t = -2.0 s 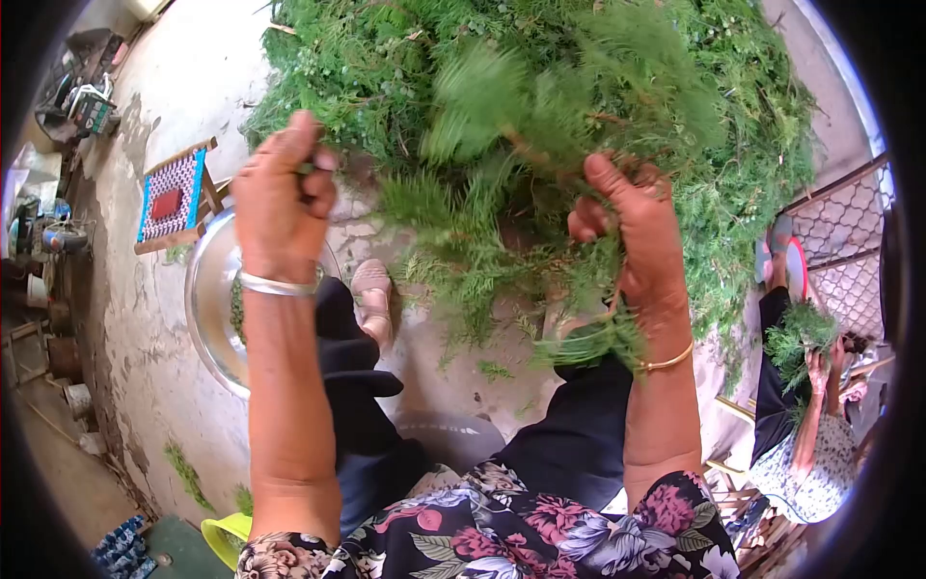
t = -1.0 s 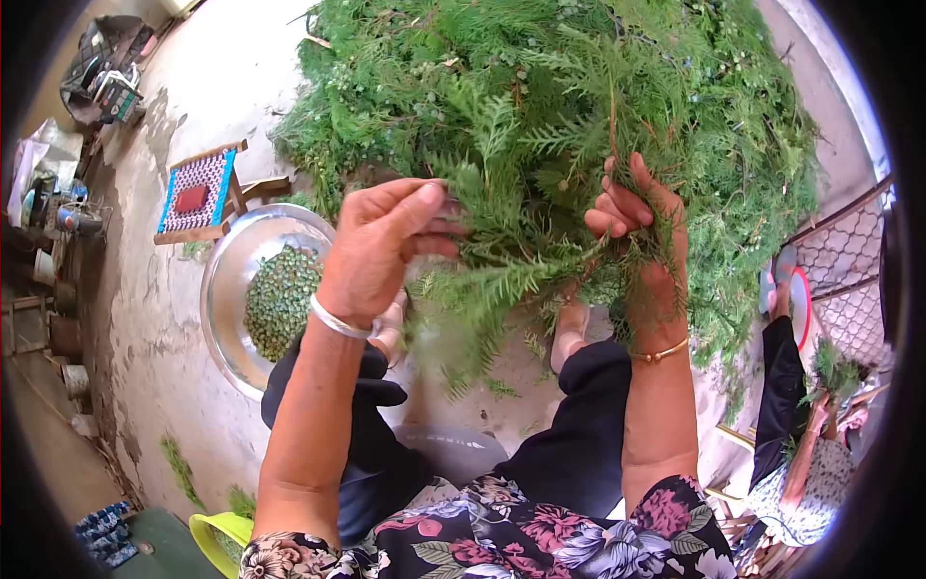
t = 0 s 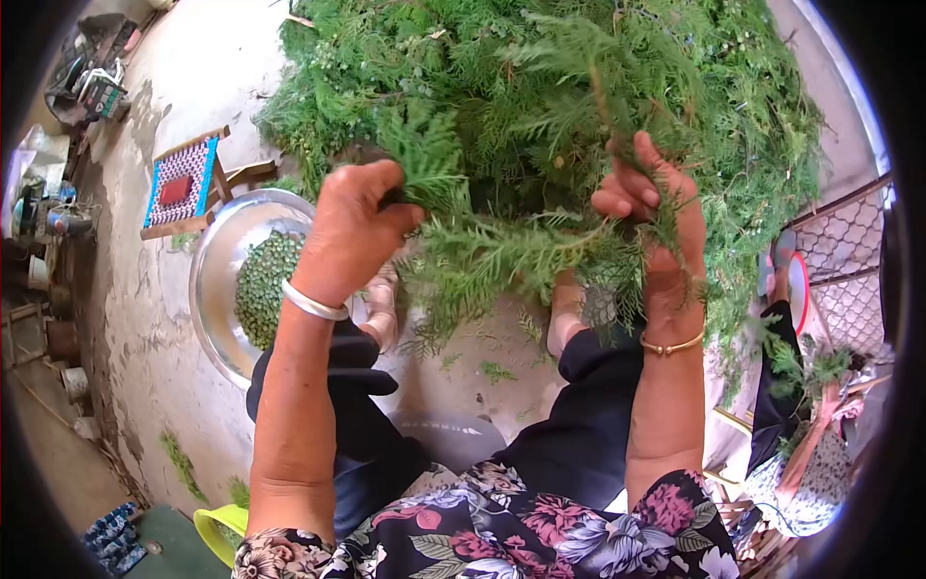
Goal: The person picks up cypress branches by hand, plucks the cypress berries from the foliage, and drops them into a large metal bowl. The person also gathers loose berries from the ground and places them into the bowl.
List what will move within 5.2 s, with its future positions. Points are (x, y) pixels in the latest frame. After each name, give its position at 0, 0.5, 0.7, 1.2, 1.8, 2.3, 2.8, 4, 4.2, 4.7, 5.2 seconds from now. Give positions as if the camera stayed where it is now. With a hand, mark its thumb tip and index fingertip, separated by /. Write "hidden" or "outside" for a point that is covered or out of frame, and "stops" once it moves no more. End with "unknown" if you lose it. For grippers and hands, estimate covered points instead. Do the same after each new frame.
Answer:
large leafy cypress branch: (572, 195) (602, 175) (652, 171) (593, 191) (580, 215) (570, 219) (574, 225) (580, 196) (603, 194) (577, 171) (542, 186)
left hand: (417, 217)/(402, 214) (364, 220)/(359, 218) (334, 173)/(334, 189) (479, 183)/(485, 199) (501, 188)/(493, 176) (476, 212)/(466, 208) (459, 237)/(462, 224) (401, 190)/(400, 203) (262, 214)/(268, 218) (496, 293)/(459, 224) (448, 267)/(454, 221)
right hand: (647, 131)/(632, 146) (717, 167)/(703, 157) (729, 175)/(714, 170) (688, 162)/(660, 147) (667, 147)/(653, 164) (658, 155)/(653, 192) (678, 223)/(640, 157) (687, 162)/(662, 153) (686, 161)/(673, 159) (650, 146)/(592, 150) (652, 171)/(576, 164)

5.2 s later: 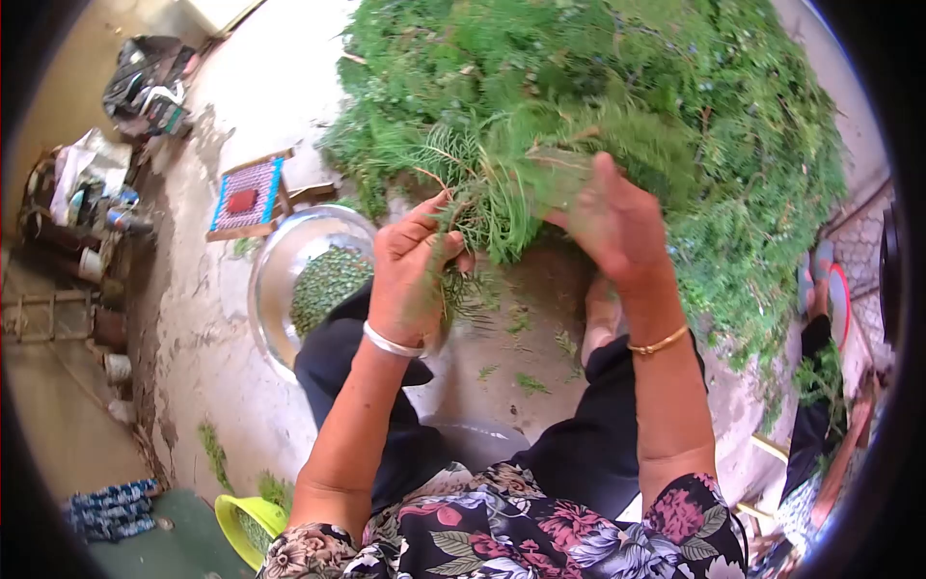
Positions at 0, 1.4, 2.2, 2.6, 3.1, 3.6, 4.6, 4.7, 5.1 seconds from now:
small cypress sprig: hidden hidden hidden hidden (532, 281) (527, 139) (499, 167) (498, 162) (494, 172)
left hand: (454, 240)/(461, 207) (309, 567)/(304, 566) (485, 261)/(499, 245) (500, 259)/(507, 249) (507, 287)/(509, 277) (496, 128)/(513, 120) (446, 137)/(450, 141) (442, 134)/(448, 136) (478, 167)/(475, 162)
right hand: (604, 150)/(548, 156) (530, 199)/(527, 208) (646, 189)/(628, 204) (647, 191)/(631, 210) (625, 193)/(612, 197) (541, 168)/(545, 136) (523, 137)/(501, 161) (525, 135)/(504, 160) (502, 152)/(507, 182)

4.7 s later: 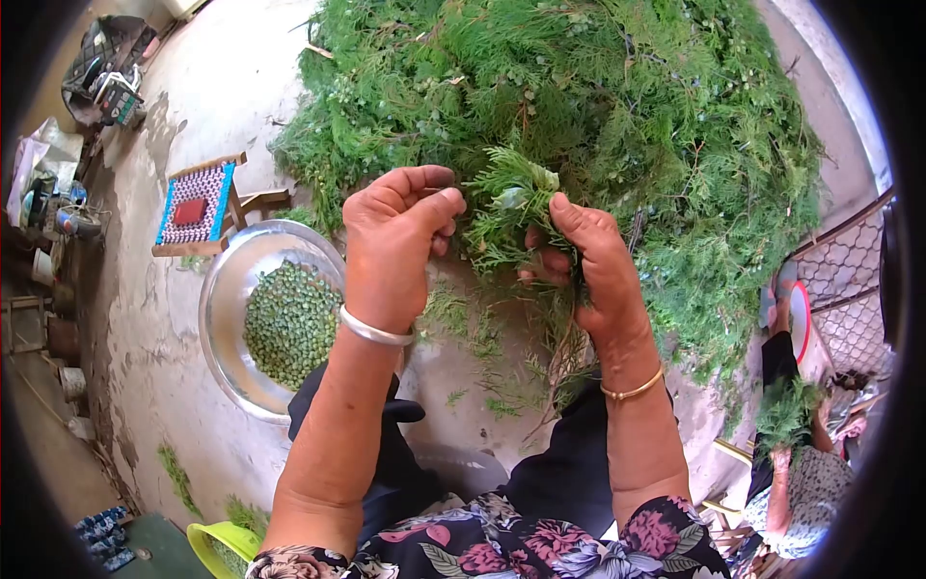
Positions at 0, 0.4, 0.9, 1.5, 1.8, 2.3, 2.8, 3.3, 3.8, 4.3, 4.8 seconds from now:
small cypress sprig: (521, 224) (513, 236) (541, 226) (550, 244) (539, 245) (566, 240) (548, 239) (522, 243) (543, 239) (542, 279) (534, 286)
handful of green cypress berries: hidden hidden (420, 180) (430, 180) (435, 180) (443, 180) (446, 183) (448, 187) (444, 199) (441, 213) (452, 219)
left hand: (455, 182)/(461, 185) (496, 228)/(491, 220) (410, 154)/(436, 176) (519, 222)/(522, 230) (501, 203)/(511, 207) (425, 161)/(456, 152) (506, 209)/(505, 199) (469, 190)/(456, 186) (527, 250)/(521, 226) (424, 169)/(456, 175) (530, 250)/(535, 247)
right hand: (558, 196)/(527, 222) (528, 213)/(528, 248) (558, 221)/(555, 245) (555, 237)/(548, 244) (549, 233)/(540, 237) (585, 227)/(570, 226) (544, 249)/(539, 244) (526, 258)/(542, 272) (543, 245)/(561, 268) (558, 245)/(543, 263) (545, 257)/(527, 266)

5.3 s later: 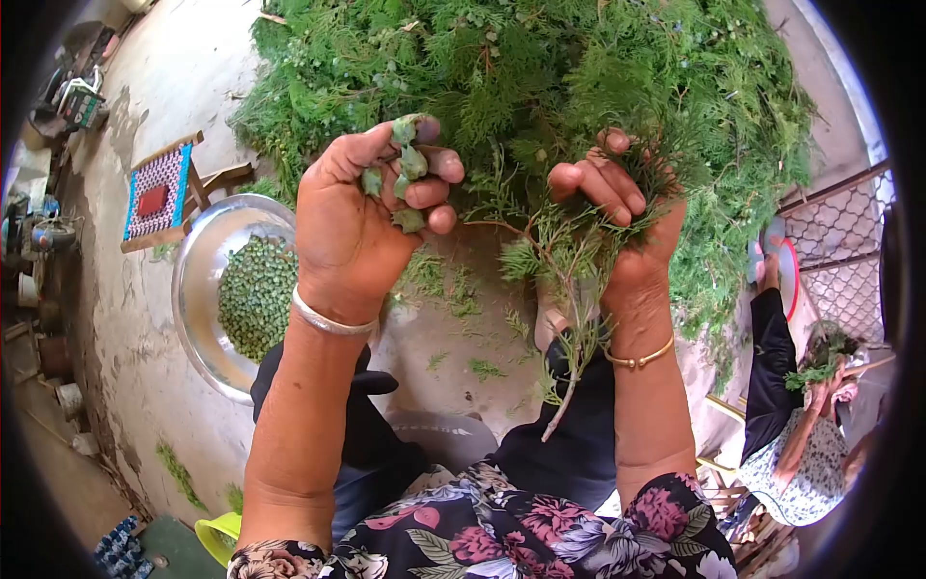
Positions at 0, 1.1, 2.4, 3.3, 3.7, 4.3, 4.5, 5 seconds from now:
small cypress sprig: (586, 239) (484, 184) (508, 123) (411, 385) stops
handful of green cypress berries: (402, 171) hidden (401, 240) hidden hidden hidden hidden hidden
left hand: (377, 123)/(427, 133) (539, 262)/(538, 255) (399, 186)/(432, 192) (280, 250)/(272, 242) (406, 298)/(407, 298) (404, 285)/(399, 288) (378, 247)/(372, 248) (338, 250)/(329, 251)
right hand: (644, 140)/(626, 143) (641, 105)/(580, 114) (578, 202)/(581, 192) (548, 290)/(551, 244) (541, 288)/(541, 237) (530, 301)/(530, 244) (526, 302)/(532, 245) (512, 292)/(520, 247)

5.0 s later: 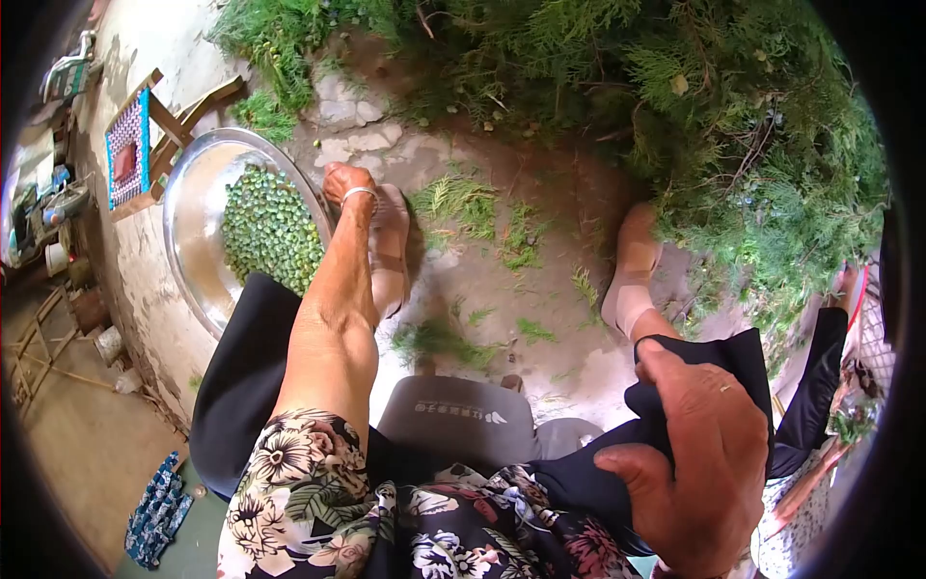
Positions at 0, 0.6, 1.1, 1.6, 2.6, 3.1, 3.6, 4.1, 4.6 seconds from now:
left hand: (356, 173)/(345, 174) (356, 154)/(349, 151) (353, 139)/(349, 134) (391, 133)/(385, 127) (270, 177)/(268, 178) (336, 169)/(342, 156) (547, 50)/(537, 47) (501, 98)/(491, 113) unknown
right hand: (610, 454)/(657, 357) (596, 444)/(640, 348) (598, 432)/(632, 332) (617, 433)/(647, 333) (604, 486)/(652, 397) (619, 492)/(666, 408) (648, 480)/(693, 395) (729, 427)/(749, 409) (822, 316)/(858, 283)

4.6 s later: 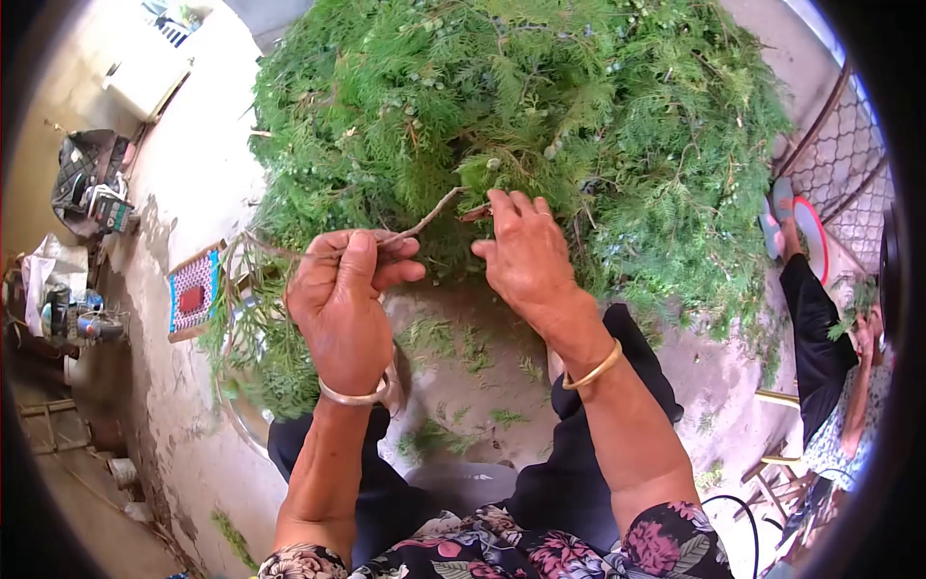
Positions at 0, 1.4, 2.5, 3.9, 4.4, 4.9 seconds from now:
fan-shaped cypress branch with berries: hidden (406, 100) (529, 33) (408, 202) (423, 216) (444, 218)
left hand: (355, 232)/(375, 234) (400, 166)/(395, 151) (524, 73)/(520, 75) (408, 319)/(402, 302) (355, 256)/(364, 234) (382, 268)/(388, 222)
right hand: (490, 236)/(502, 213) (491, 208)/(504, 215) (522, 206)/(538, 202) (438, 215)/(436, 202) (402, 267)/(397, 253) (429, 222)/(422, 217)

